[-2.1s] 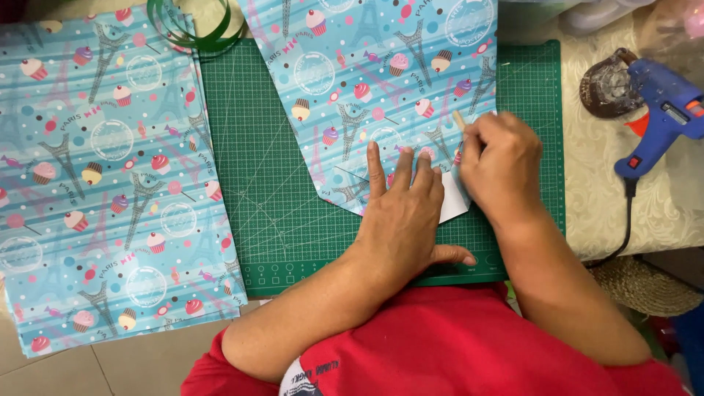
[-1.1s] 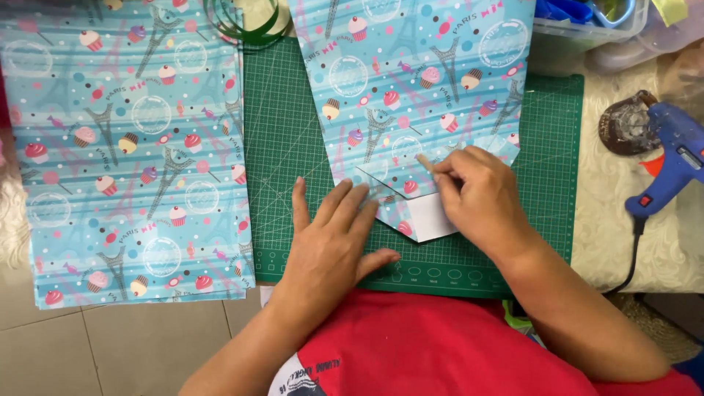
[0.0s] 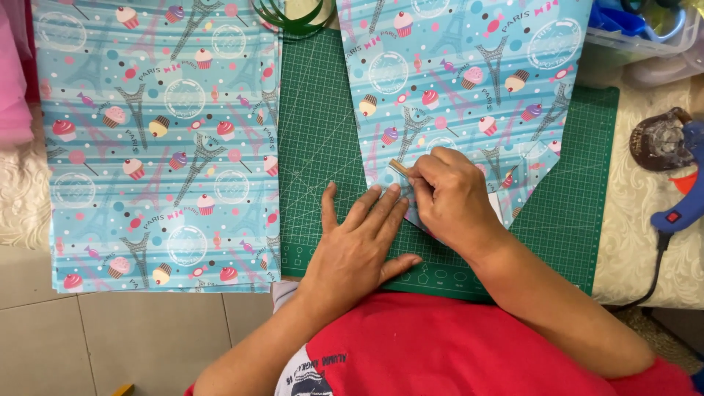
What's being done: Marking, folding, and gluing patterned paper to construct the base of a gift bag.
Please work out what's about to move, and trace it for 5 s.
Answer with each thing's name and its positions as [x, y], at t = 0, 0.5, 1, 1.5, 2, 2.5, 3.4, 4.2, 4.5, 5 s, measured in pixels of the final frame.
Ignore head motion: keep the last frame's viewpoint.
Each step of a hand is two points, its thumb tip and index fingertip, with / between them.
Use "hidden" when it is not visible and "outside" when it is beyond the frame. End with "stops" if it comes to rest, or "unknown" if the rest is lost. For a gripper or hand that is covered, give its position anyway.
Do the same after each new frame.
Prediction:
wooden pencil: [405, 172] [405, 175] [407, 180] [396, 167] [393, 164] [406, 174] [394, 168] [381, 161] [359, 151] [378, 139]
right hand: [418, 174]/[420, 184] [420, 181]/[419, 188] [426, 182]/[424, 184] [415, 172]/[413, 176] [405, 165]/[406, 173] [414, 178]/[415, 183] [403, 171]/[402, 175] [402, 171]/[403, 175] [379, 158]/[378, 162] [400, 156]/[401, 153]

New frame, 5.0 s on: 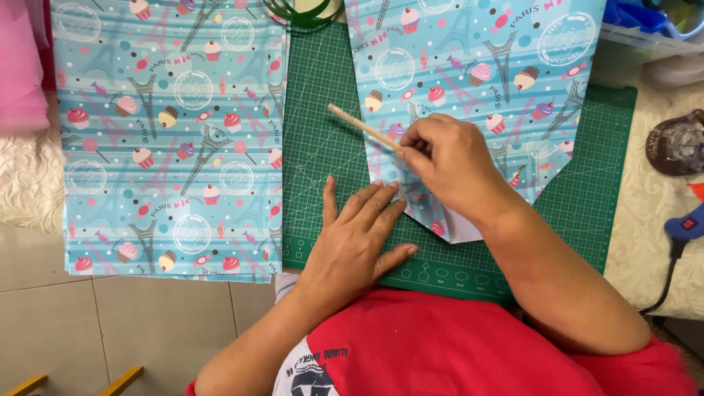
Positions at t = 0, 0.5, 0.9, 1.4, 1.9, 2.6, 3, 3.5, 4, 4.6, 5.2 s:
blue Paris-patterned paper gift bag: [464, 91] [464, 91] [464, 91] [464, 91] [464, 91] [464, 89] [456, 103] [448, 106] stops
wooden pencil: [377, 134] [601, 153] [582, 184] [583, 182] [626, 166] [615, 174] stops
left hand: [417, 246]/[402, 202] [420, 232]/[403, 176] [426, 246]/[415, 181] [443, 267]/[426, 186] [457, 274]/[446, 192] [444, 225]/[440, 209] [426, 228]/[425, 224] [411, 209]/[401, 207] [435, 236]/[443, 212] [405, 292]/[383, 209] [367, 206]/[356, 178]
right hand: [404, 153]/[404, 150] [599, 176]/[603, 163] [581, 203]/[583, 194] [582, 200]/[588, 188] [623, 210]/[627, 172] [556, 208]/[544, 186] [513, 230]/[517, 211] [490, 209]/[507, 213] [472, 222]/[464, 203] [478, 261]/[489, 220] [541, 181]/[570, 129]

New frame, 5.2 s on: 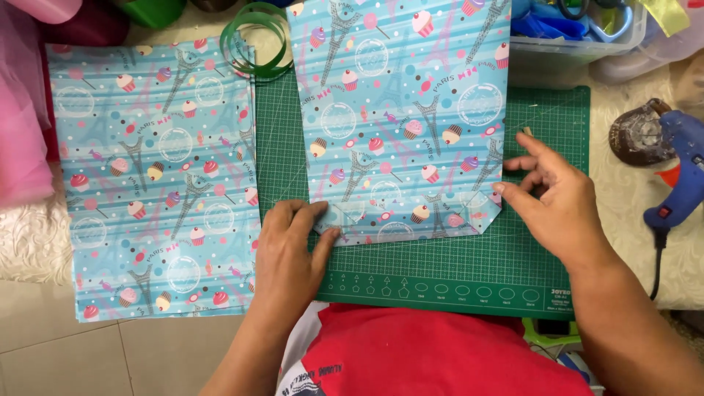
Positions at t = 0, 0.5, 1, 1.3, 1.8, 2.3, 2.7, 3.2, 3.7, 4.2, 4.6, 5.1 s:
blue Paris-patterned paper gift bag: [401, 123] [405, 116] [421, 92] [423, 90] [423, 96] [424, 99] [423, 100] [422, 102] [421, 92] stops
wooden pencil: [529, 134] [529, 134] [529, 134] [529, 134] [529, 134] [529, 134] [529, 134] [529, 134] [529, 134] [529, 134] [529, 134] [670, 172]
left hand: [334, 229]/[321, 204] [333, 206]/[330, 207] [334, 177]/[330, 182] [352, 164]/[342, 176] [342, 158]/[335, 169] [397, 245]/[382, 196] [377, 208]/[371, 210] [386, 249]/[376, 233] [370, 204]/[370, 191] [375, 204]/[389, 186] [462, 268]/[455, 192] [471, 278]/[459, 188]
right hand: [500, 186]/[521, 133] [498, 175]/[512, 140] [515, 148]/[538, 111] [475, 178]/[480, 156] [442, 224]/[435, 222] [434, 249]/[435, 222] [437, 225]/[438, 221] [462, 254]/[454, 223] [480, 221]/[488, 194] [447, 235]/[456, 195] [518, 210]/[530, 187] [591, 197]/[592, 196]

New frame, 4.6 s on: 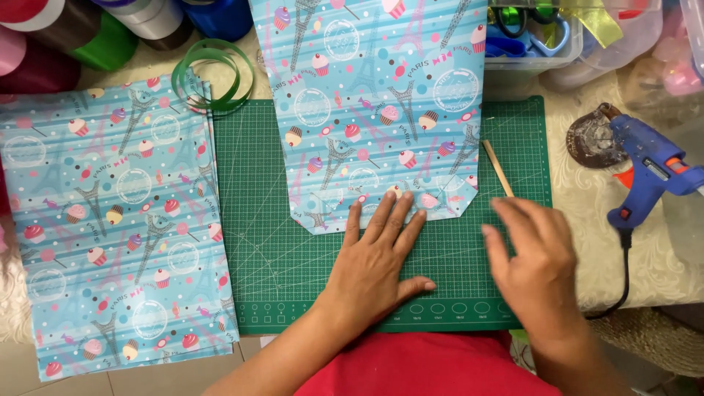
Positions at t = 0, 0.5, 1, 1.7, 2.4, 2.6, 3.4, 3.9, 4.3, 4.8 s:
wooden pencil: [507, 190] [616, 185] [514, 186] [504, 188] [504, 202] [515, 212] [552, 247] [515, 205] [366, 181] [338, 187]
left hand: [437, 286]/[423, 211] [448, 295]/[427, 206] [451, 294]/[432, 206] [450, 294]/[431, 204] [448, 295]/[439, 211] [449, 296]/[439, 211] [450, 297]/[443, 212] [418, 299]/[397, 214] [419, 323]/[384, 218] [417, 322]/[388, 223]
right hand: [486, 224]/[495, 200] [555, 206]/[554, 205] [475, 184]/[462, 178] [465, 183]/[457, 179] [463, 195]/[457, 189] [473, 203]/[465, 196] [504, 231]/[498, 224] [465, 195]/[455, 191] [341, 198]/[343, 204] [322, 206]/[325, 216]

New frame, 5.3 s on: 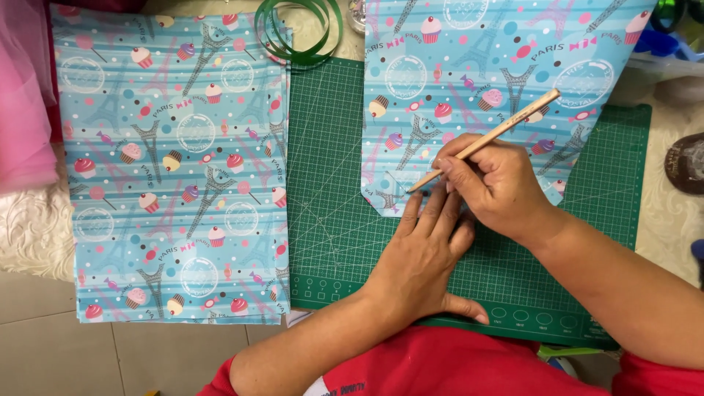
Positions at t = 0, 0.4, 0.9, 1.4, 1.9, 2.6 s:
wooden pencil: [484, 141] [501, 126] [513, 131] [522, 165] [626, 224] [640, 210]
left hand: [488, 330]/[465, 213] [489, 328]/[463, 218] [489, 328]/[464, 219] [495, 315]/[475, 215] [438, 221]/[439, 173] [464, 262]/[462, 256]
right hand: [444, 160]/[441, 171] [458, 146]/[454, 156] [465, 146]/[463, 151] [460, 180]/[452, 183] [598, 234]/[632, 263] [515, 266]/[523, 236]

